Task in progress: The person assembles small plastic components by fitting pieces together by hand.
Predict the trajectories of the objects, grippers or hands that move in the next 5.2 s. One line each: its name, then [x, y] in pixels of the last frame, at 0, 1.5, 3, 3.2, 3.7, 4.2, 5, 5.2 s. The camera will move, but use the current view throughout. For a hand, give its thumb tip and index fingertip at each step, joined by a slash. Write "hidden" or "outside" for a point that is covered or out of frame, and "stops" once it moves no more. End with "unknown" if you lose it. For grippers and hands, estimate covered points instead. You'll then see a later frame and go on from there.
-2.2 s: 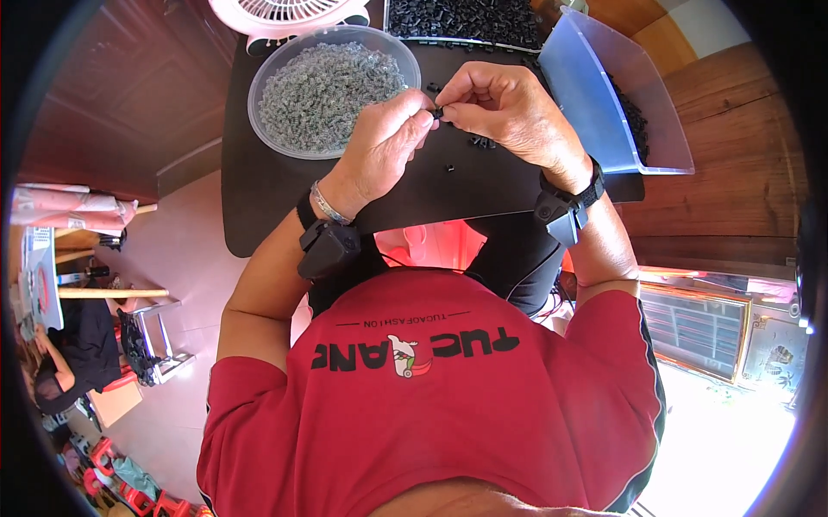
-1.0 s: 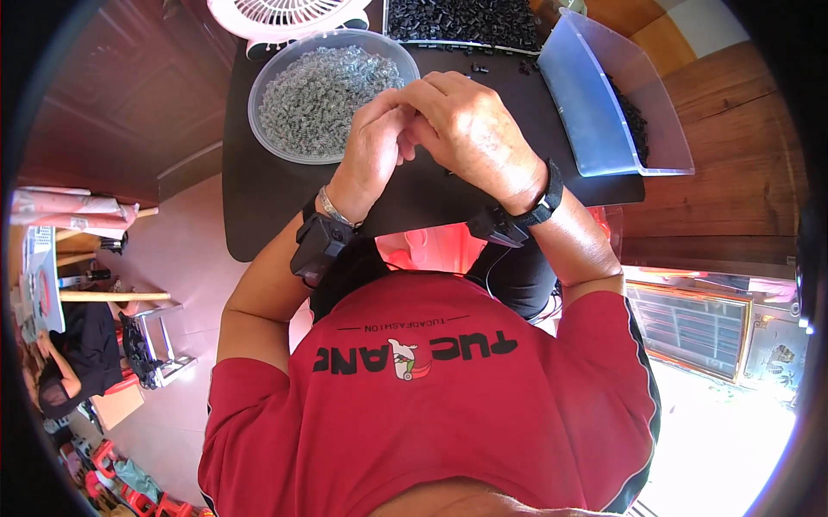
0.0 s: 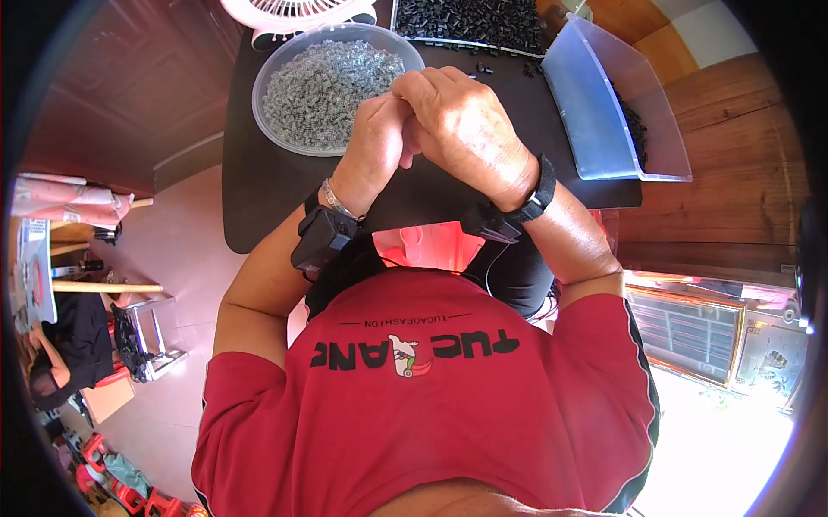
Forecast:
left hand: [402, 94]/[421, 128] [404, 112]/[420, 128] [404, 122]/[414, 148] [405, 121]/[418, 142] [402, 120]/[414, 132] [412, 119]/[425, 134] stops
right hand: [411, 124]/[413, 102] [421, 129]/[436, 97] [429, 134]/[448, 107] [429, 135]/[448, 109] stops

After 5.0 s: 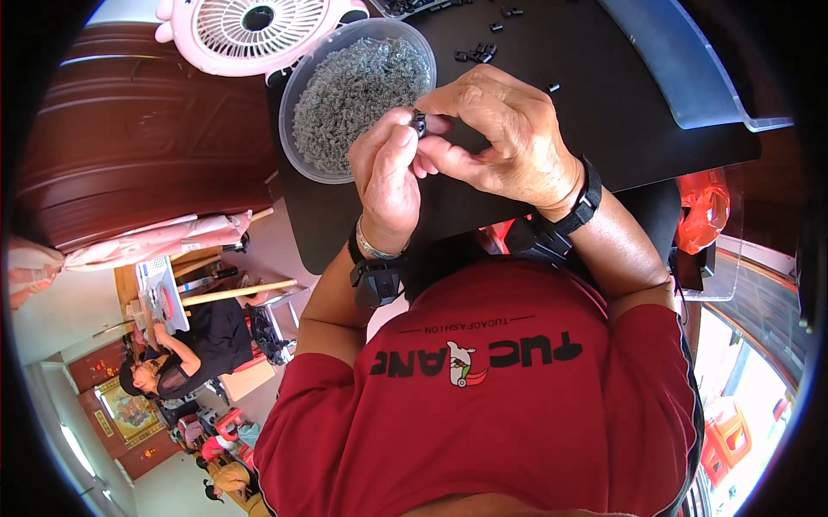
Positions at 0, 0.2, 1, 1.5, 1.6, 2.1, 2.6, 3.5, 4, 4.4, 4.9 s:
left hand: [404, 125]/[435, 134] [401, 128]/[437, 132] [408, 134]/[426, 143] [407, 133]/[429, 134] [409, 132]/[430, 135] [388, 131]/[432, 127] [397, 132]/[435, 137] [409, 125]/[430, 140] [406, 121]/[429, 134] [422, 113]/[438, 127] [423, 115]/[440, 134]
right hand: [436, 141]/[432, 112] [439, 138]/[435, 108] [437, 148]/[432, 117] [437, 150]/[433, 122] [438, 151]/[435, 124] [431, 141]/[438, 112] [432, 146]/[430, 114] [438, 134]/[437, 108] [438, 134]/[435, 107] [438, 115]/[448, 107] [437, 107]/[447, 107]

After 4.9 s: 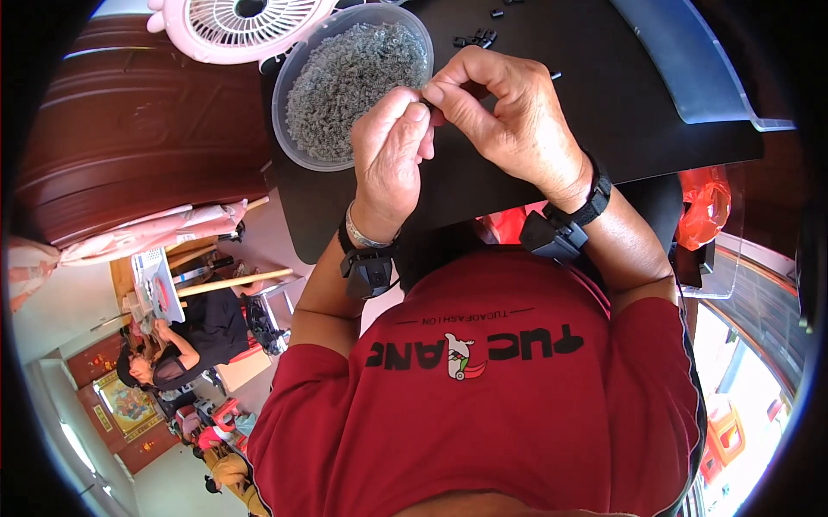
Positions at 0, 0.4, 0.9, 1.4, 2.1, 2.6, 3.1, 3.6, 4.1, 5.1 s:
left hand: [418, 102]/[435, 121] [417, 99]/[433, 118] [420, 100]/[437, 117] [395, 95]/[418, 107] [415, 104]/[433, 113] [407, 104]/[431, 110] [411, 107]/[436, 124] [404, 106]/[435, 116] [397, 105]/[426, 106] [393, 99]/[427, 94]
right hand: [432, 94]/[443, 93] [432, 91]/[438, 94] [431, 93]/[436, 99] [431, 120]/[422, 89] [432, 122]/[428, 94] [426, 124]/[424, 98] [430, 123]/[426, 101] [431, 119]/[424, 95] [426, 126]/[416, 88] [425, 119]/[418, 81]

